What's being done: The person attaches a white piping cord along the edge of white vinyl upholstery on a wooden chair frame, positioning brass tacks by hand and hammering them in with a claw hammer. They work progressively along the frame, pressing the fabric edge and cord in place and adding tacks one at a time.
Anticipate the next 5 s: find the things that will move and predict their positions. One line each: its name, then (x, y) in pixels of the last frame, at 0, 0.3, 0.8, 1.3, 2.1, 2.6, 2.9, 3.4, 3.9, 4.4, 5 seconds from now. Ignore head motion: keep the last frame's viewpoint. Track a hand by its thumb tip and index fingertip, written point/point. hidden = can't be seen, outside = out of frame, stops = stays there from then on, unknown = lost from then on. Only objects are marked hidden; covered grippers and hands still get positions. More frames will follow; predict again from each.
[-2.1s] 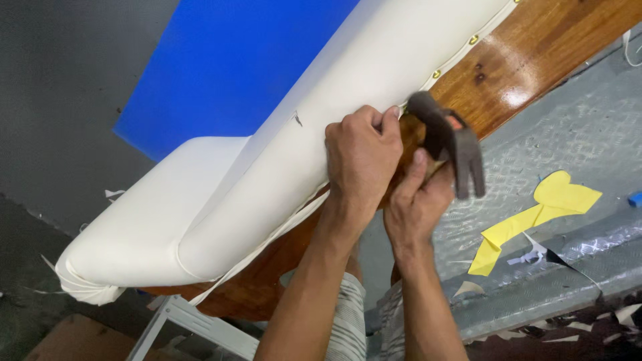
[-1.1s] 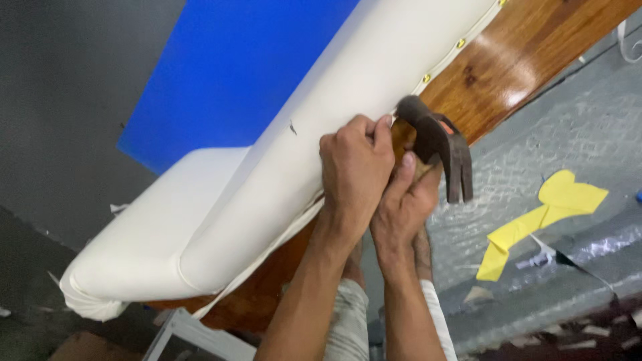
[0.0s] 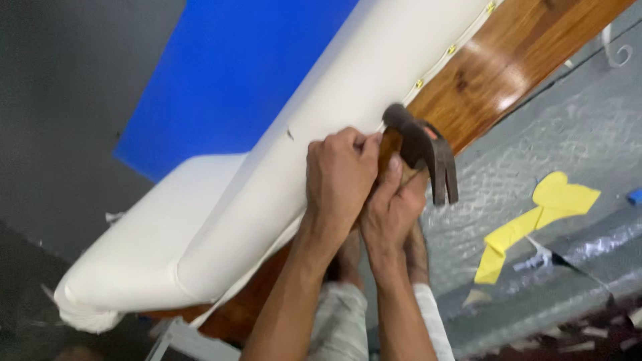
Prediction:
claw hammer: (418, 152) (417, 152) (477, 205) (586, 235) outside (627, 173) (617, 183) (579, 209) (430, 134) (432, 45) (432, 63)
plastic bag of brass tacks: hidden hidden hidden outside outside (538, 55) (507, 57) (532, 47) (546, 46) stops
white piping cord: (291, 231) (289, 232) (282, 239) (294, 220) (314, 190) stops
left hand: (379, 127)/(371, 141) (378, 129)/(369, 143) (376, 142)/(365, 145) outside outside (512, 107)/(524, 76) (488, 73)/(488, 54) (519, 75)/(516, 65) (349, 198)/(346, 193) (317, 241)/(317, 239) (386, 211)/(384, 213)
right hand: (396, 161)/(404, 156) (395, 166)/(404, 154) (447, 212)/(442, 205) (548, 236)/(544, 228) (597, 202)/(591, 200) (576, 187)/(573, 188) (571, 197)/(567, 197) (543, 216)/(547, 192) (448, 159)/(456, 123) (439, 82)/(458, 40) (399, 223)/(398, 209)

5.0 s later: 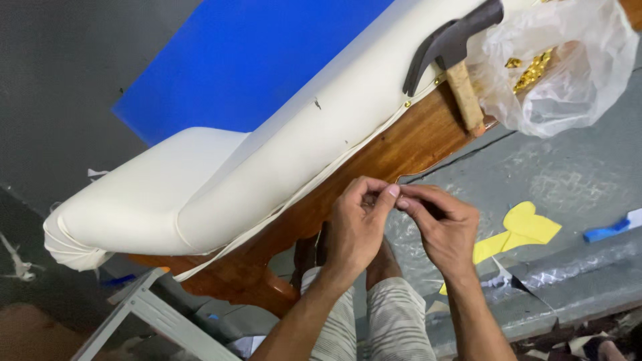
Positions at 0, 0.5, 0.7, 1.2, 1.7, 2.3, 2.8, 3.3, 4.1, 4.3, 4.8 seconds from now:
white piping cord: (313, 185) (337, 186) (329, 194) (312, 187) (308, 179) (304, 174) (298, 168) (287, 159) (281, 158) (278, 155) (283, 149)
brass tack: hidden (414, 168) (409, 151) (387, 136) stops
left hand: (394, 185)/(390, 190) (394, 146)/(385, 137) (385, 139)/(379, 141) (378, 136)/(373, 148) (379, 138)/(375, 148) (379, 136)/(373, 147) (380, 138)/(374, 150) (378, 145)/(374, 144) (381, 146)/(377, 140) (378, 147)/(374, 139) (378, 140)/(373, 140)
right hand: (401, 201)/(402, 189) (419, 174)/(419, 165) (416, 155)/(414, 148) (397, 138)/(395, 132) (397, 137)/(394, 131) (396, 138)/(395, 132) (395, 136)/(394, 131) stops

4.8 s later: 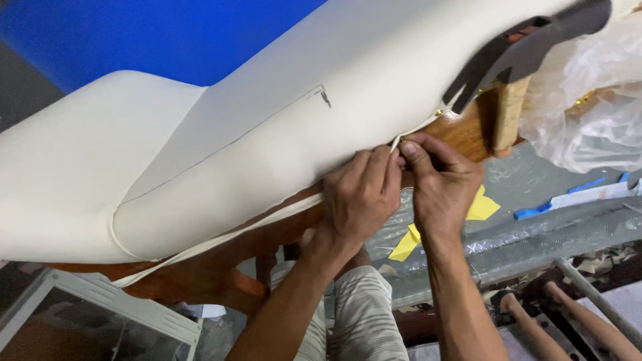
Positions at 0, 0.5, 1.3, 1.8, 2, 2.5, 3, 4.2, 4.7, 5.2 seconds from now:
claw hammer: (519, 75) (519, 75) (519, 75) (519, 75) (519, 75) (519, 75) (519, 75) (519, 75) (525, 93) (461, 191)
left hand: (395, 152)/(389, 152) (392, 146)/(380, 165) (394, 158)/(388, 151) (399, 164)/(394, 158) (399, 166)/(393, 163) (395, 155)/(393, 146) (391, 158)/(392, 145) (391, 140)/(381, 158) stops
right hand: (409, 143)/(411, 133) (407, 144)/(407, 135) (406, 144)/(406, 136) (407, 147)/(408, 137) (408, 146)/(408, 136) (411, 145)/(409, 137) (409, 142)/(406, 134) (470, 123)/(489, 115) (509, 105)/(540, 89) (432, 186)/(437, 179)

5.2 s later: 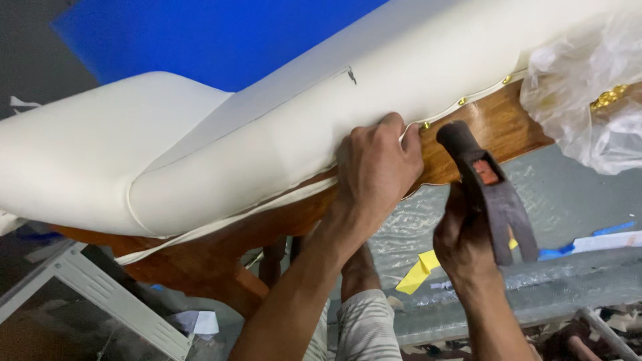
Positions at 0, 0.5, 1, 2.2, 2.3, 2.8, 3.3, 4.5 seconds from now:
claw hammer: (483, 191) (472, 167) (451, 174) (448, 177) (468, 194) (490, 210) (484, 199) (474, 202)
white piping cord: (321, 186) (322, 184) (314, 186) (313, 187) (313, 187) (314, 189) (304, 189) (273, 196)
left hand: (415, 126)/(403, 141) (416, 122)/(402, 140) (415, 127)/(398, 148) (408, 124)/(399, 150) (406, 126)/(397, 151) (405, 128)/(398, 152) (406, 136)/(395, 155) (385, 143)/(364, 165)
right hand: (452, 185)/(457, 179) (447, 182)/(451, 166) (428, 186)/(429, 175) (435, 192)/(436, 184) (452, 196)/(445, 198) (460, 211)/(451, 198) (449, 196)/(453, 184) (449, 189)/(436, 182)

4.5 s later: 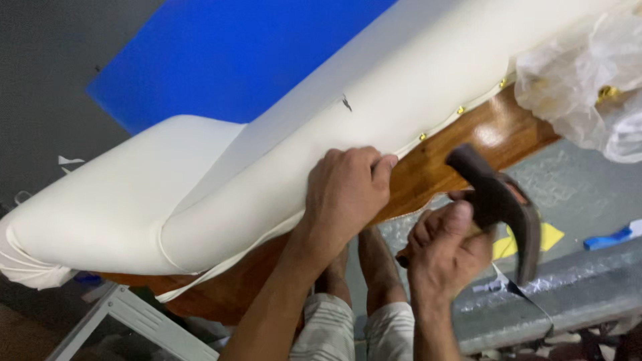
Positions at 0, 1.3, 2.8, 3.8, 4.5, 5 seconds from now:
claw hammer: (488, 209) (474, 112) stops
white piping cord: (291, 223) (331, 225) (321, 229) (314, 241) (313, 237) (313, 236)
brass tack: hidden hidden (430, 196) (399, 171) stops
left hand: (391, 159)/(374, 183) (600, 73)/(606, 69) (397, 172)/(388, 166) (392, 173)/(383, 181) stops
right hand: (460, 198)/(448, 191) (478, 206)/(504, 192) (433, 201)/(430, 192) (408, 172)/(405, 166) stops

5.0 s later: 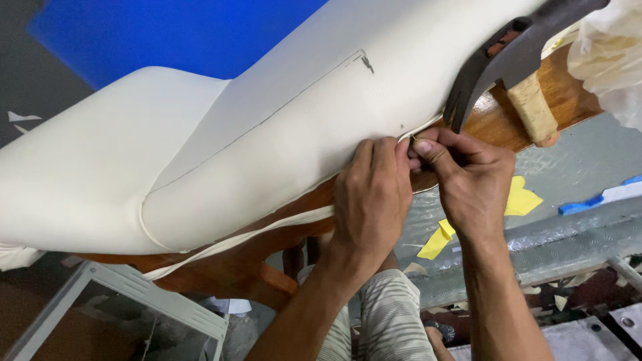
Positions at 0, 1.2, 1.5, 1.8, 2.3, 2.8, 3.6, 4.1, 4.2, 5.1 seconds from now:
claw hammer: (519, 74) (519, 74) (525, 95) (501, 191) (460, 199) (439, 192) (458, 214) (427, 188) (442, 190) (442, 206)
white piping cord: (319, 214) (312, 222) (306, 216) (302, 215) (299, 217) (299, 217) (296, 224) (291, 226) (289, 226) (277, 227)
left hand: (406, 147)/(397, 152) (403, 135)/(390, 150) (400, 135)/(382, 148) (397, 134)/(375, 153) (393, 135)/(373, 155) (396, 136)/(376, 156) (396, 139)/(375, 154) (392, 140)/(373, 151) (393, 143)/(375, 154) (387, 149)/(361, 156)
right hand: (422, 140)/(419, 135) (505, 116)/(556, 98) (503, 99)/(546, 79) (466, 200)/(463, 185) (420, 194)/(429, 179) (418, 190)/(430, 180) (419, 208)/(425, 191) (410, 194)/(426, 183) (408, 193)/(409, 181) (412, 192)/(415, 186)

